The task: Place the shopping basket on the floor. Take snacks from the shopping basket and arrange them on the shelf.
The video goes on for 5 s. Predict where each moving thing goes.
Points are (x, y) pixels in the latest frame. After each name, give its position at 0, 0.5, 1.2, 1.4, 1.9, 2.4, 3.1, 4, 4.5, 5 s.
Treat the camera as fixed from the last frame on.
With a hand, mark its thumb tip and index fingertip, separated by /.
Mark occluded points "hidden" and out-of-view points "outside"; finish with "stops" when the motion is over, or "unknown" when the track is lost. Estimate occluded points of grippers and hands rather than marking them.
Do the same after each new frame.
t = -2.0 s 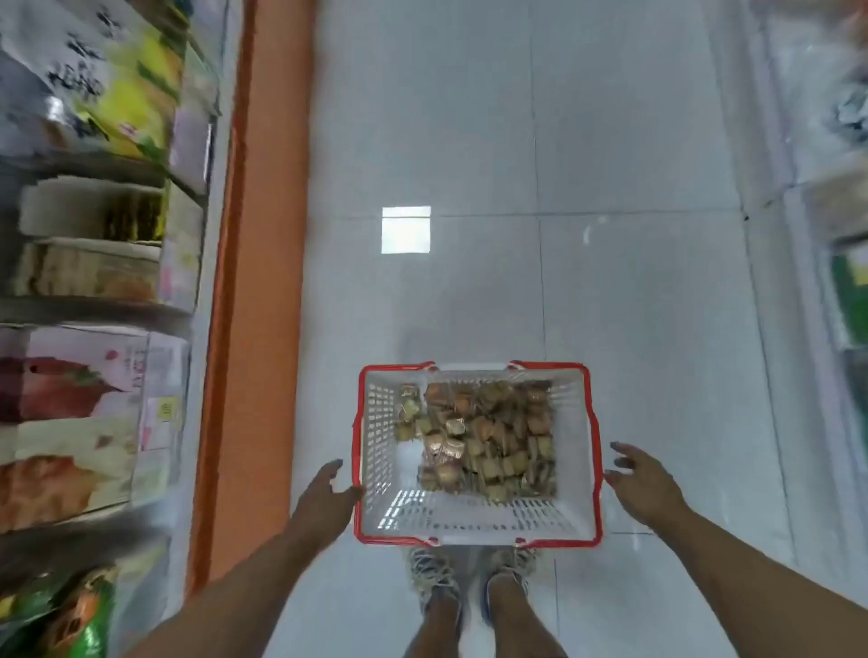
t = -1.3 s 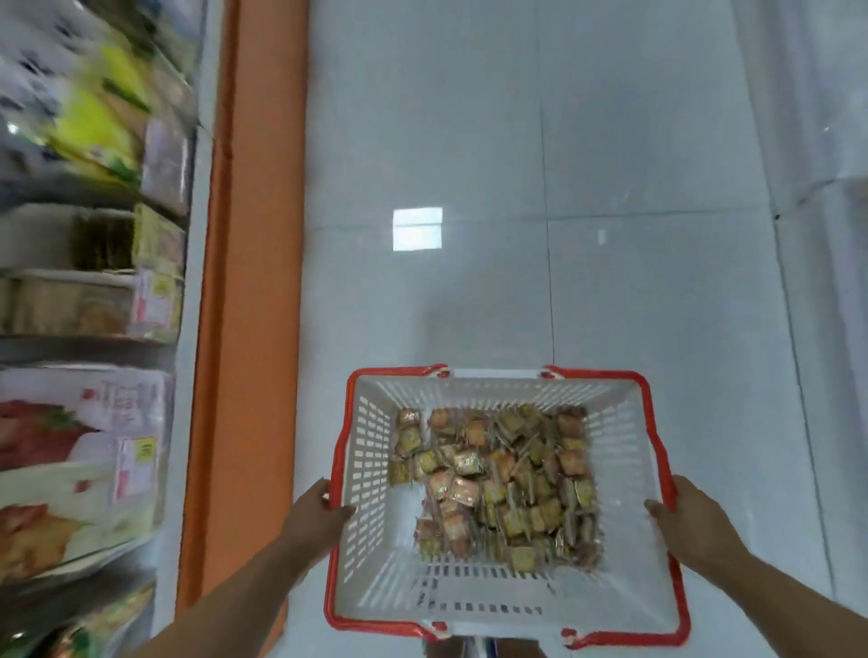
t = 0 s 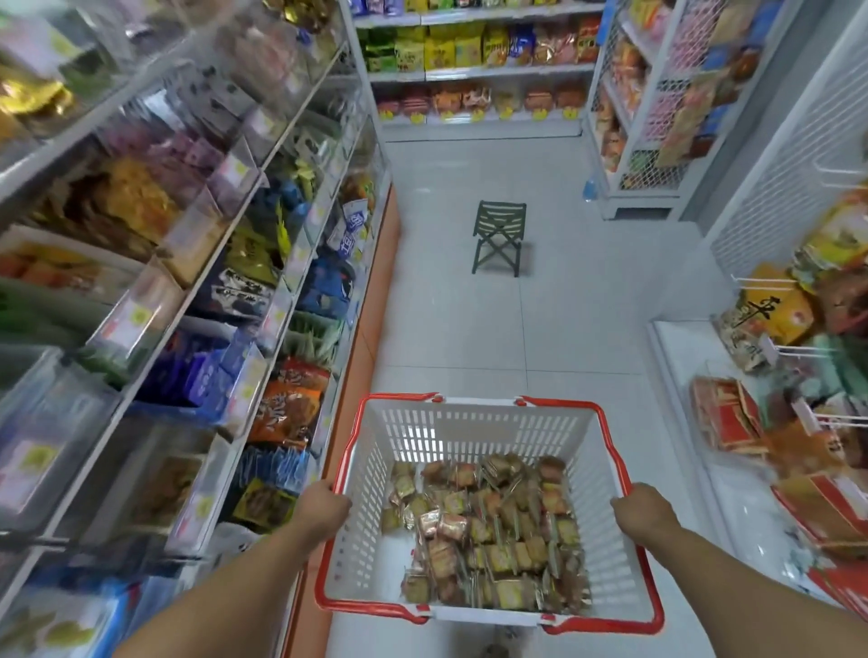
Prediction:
white shopping basket with red handles: (488, 513) (480, 328) (474, 184) (472, 149) (435, 114) (421, 115) (425, 164) (425, 222) (420, 213) (420, 213)
left hand: (342, 505)/(340, 497) (372, 339)/(369, 342) (400, 200)/(396, 208) (404, 174)/(401, 184) (387, 147)/(385, 158) (394, 151)/(392, 158) (422, 196)/(421, 201) (421, 256)/(419, 264) (424, 232)/(416, 236) (433, 240)/(418, 254)
right hand: (618, 502)/(624, 507) (582, 323)/(584, 326) (539, 177)/(543, 184) (528, 138)/(533, 143) (477, 93)/(482, 96) (446, 96)/(449, 101) (433, 147)/(435, 151) (424, 205)/(423, 207) (421, 219)/(413, 227) (421, 237)/(412, 250)

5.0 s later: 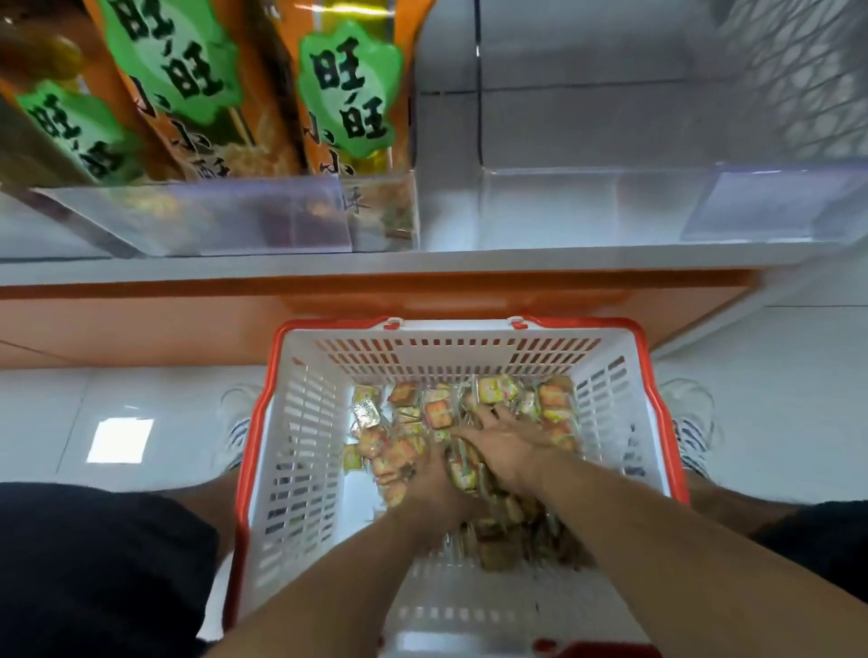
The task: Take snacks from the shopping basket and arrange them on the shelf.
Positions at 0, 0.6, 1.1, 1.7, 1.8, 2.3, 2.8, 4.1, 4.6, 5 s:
small stack of wrapped snacks: hidden (493, 471) (514, 421) (525, 200) (506, 200) (535, 162) (507, 21) (534, 11) (611, 104) (595, 89)
few wrapped square snacks: hidden (472, 485) (466, 437) (420, 292) (423, 296) (455, 276) (439, 175) (463, 207) (471, 261) (479, 238)
left hand: (492, 511)/(453, 441) (474, 489)/(476, 474) (478, 410)/(494, 410) (428, 243)/(485, 179) (429, 250)/(480, 207) (549, 173)/(524, 155) (513, 11)/(506, 46) outside/(549, 82) (570, 64)/(544, 152) (520, 49)/(544, 121)
right hand: (510, 452)/(447, 421) (505, 483)/(486, 460) (535, 478)/(498, 422) (488, 164)/(450, 160) (470, 175)/(445, 174) (522, 28)/(467, 151) outside (618, 99)/(556, 42) (679, 121)/outside (641, 119)/outside

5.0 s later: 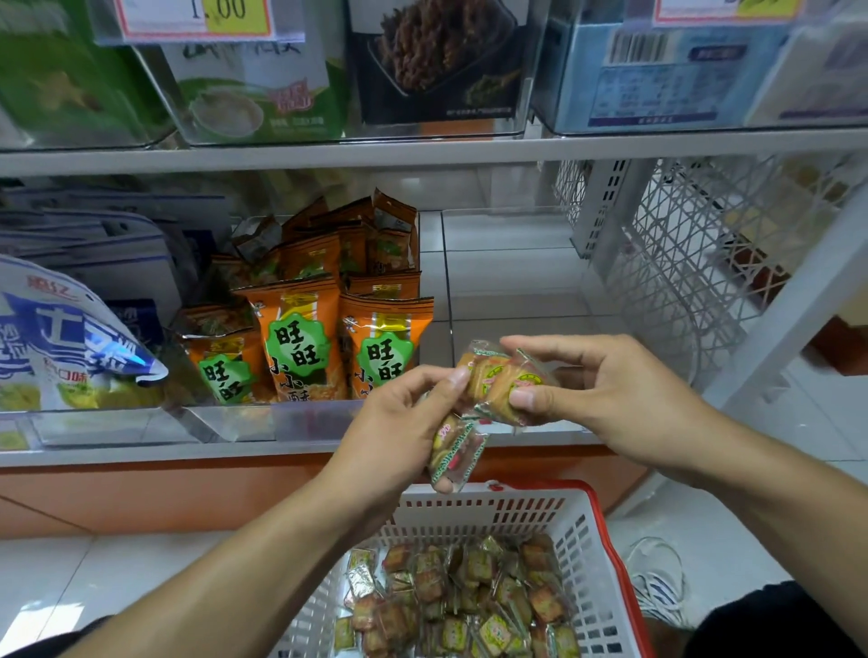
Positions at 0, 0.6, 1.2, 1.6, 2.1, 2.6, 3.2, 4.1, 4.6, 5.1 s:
small stack of wrapped snacks: (502, 384) (500, 383) (519, 374) (512, 385) (505, 366) (468, 298) (464, 288) stops
few wrapped square snacks: (454, 450) (457, 439) (456, 435) (460, 452) (460, 433) (494, 436) (495, 436) (493, 370) (495, 375) (486, 315)
left hand: (467, 375)/(483, 390) (465, 372)/(478, 388) (467, 357)/(486, 394) (489, 372)/(489, 403) (480, 366)/(470, 364) (521, 373)/(449, 317) (494, 355)/(442, 324) (459, 381)/(468, 351) (465, 374)/(475, 328) (524, 392)/(484, 305)
right hand: (519, 403)/(500, 343) (515, 397)/(500, 351) (542, 381)/(511, 360) (521, 374)/(494, 342) (510, 378)/(480, 362) (471, 291)/(483, 284) (473, 293)/(491, 264) (515, 359)/(515, 337) (508, 390)/(497, 361) (481, 328)/(486, 304)

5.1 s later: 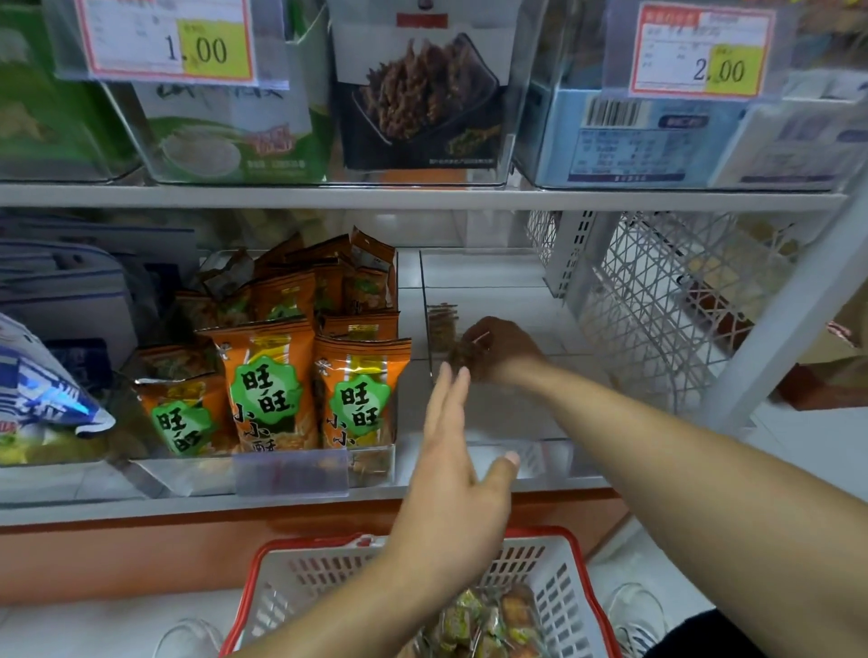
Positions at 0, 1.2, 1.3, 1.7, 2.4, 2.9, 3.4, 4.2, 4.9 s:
few wrapped square snacks: (465, 355) (444, 350) stops
stack of yellow wrapped snacks: hidden hidden hidden hidden outside (496, 627) (476, 417) (469, 431) (463, 426)
pair of orange wrapped snacks: hidden hidden hidden hidden hidden (452, 625) (400, 448) (396, 454) (390, 435)
left hand: (508, 442)/(466, 350) outside/(430, 624) outside/(419, 646) (422, 654)/(426, 595) (444, 629)/(449, 589) (470, 613)/(482, 620) (412, 433)/(436, 409) (436, 426)/(438, 418) (463, 481)/(444, 402)
right hand: (460, 369)/(465, 344) (464, 547)/(451, 550) (483, 641)/(465, 611) outside/(461, 601) outside (522, 648)/(488, 607) (474, 416)/(462, 400) (467, 439)/(445, 415) (461, 411)/(423, 455)

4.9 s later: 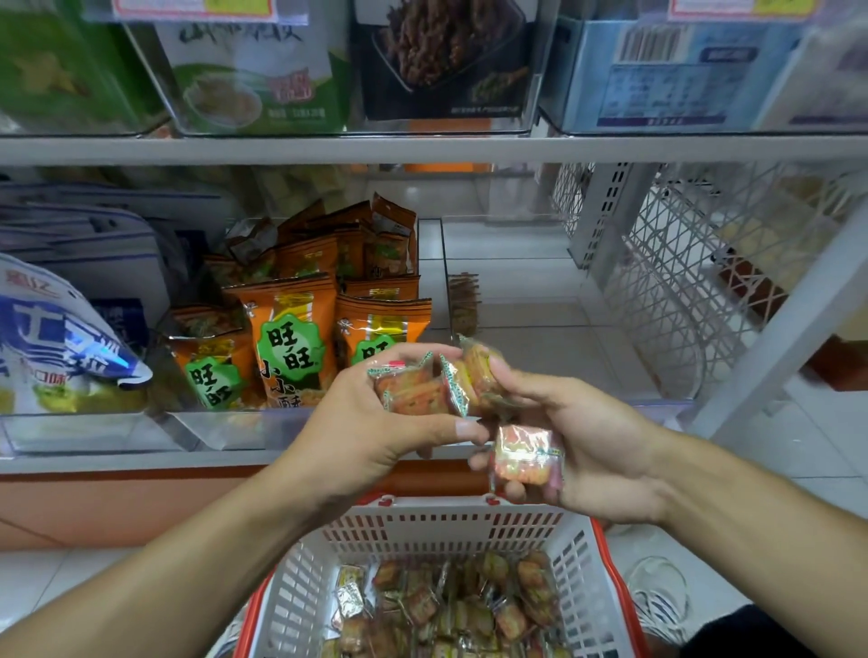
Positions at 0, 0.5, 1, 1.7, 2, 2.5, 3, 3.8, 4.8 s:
stack of yellow wrapped snacks: (481, 383) (475, 401) (492, 411) (510, 395) (517, 409) (513, 333) (470, 335) (469, 343) (469, 343)
pair of orange wrapped snacks: (410, 387) (422, 418) (437, 436) (441, 430) (443, 429) (451, 411) (465, 429) (446, 429) (473, 391)
left hand: (481, 430)/(463, 357) (484, 409)/(502, 403) (500, 413)/(497, 424) (502, 406)/(507, 409) (502, 417)/(504, 420) (517, 408)/(447, 342) (520, 427)/(451, 347) (391, 339)/(478, 399) (411, 369)/(450, 388)
right hand: (480, 366)/(442, 411) (469, 406)/(447, 428) (534, 376)/(482, 376) (518, 389)/(491, 348) (522, 420)/(486, 395) (502, 353)/(506, 308) (483, 334)/(484, 305) (444, 466)/(422, 406) (513, 397)/(515, 359)

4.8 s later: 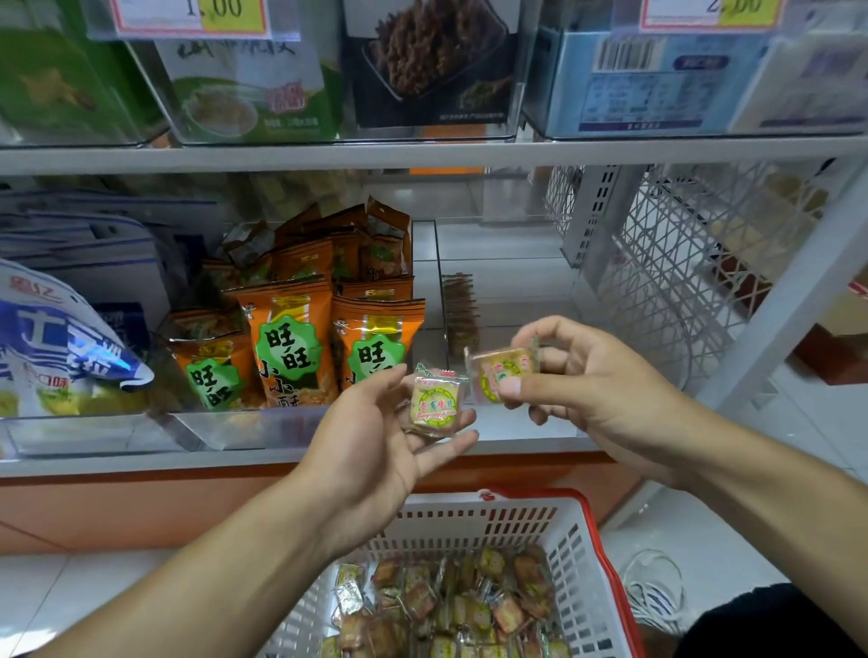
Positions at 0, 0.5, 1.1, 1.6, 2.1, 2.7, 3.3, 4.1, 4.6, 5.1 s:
pair of orange wrapped snacks: (468, 388) (479, 418) (479, 348) (467, 361) stops
handful of wrapped snacks: hidden hidden hidden hidden hidden hidden outside (489, 477) (471, 417) (482, 418)
left hand: (406, 367)/(445, 384) (453, 387)/(477, 380) (496, 417)/(443, 356) (491, 430)/(445, 357) (452, 571)/(446, 559) outside outside (461, 498)/(485, 475) (441, 385)/(479, 413) (469, 403)/(477, 423)
right hand: (504, 392)/(506, 355) (483, 428)/(471, 389) (481, 361)/(481, 337) (480, 358)/(485, 327) (445, 424)/(443, 423) outside/(465, 613) outside (513, 501)/(494, 455) (477, 384)/(473, 385) (488, 418)/(461, 387)

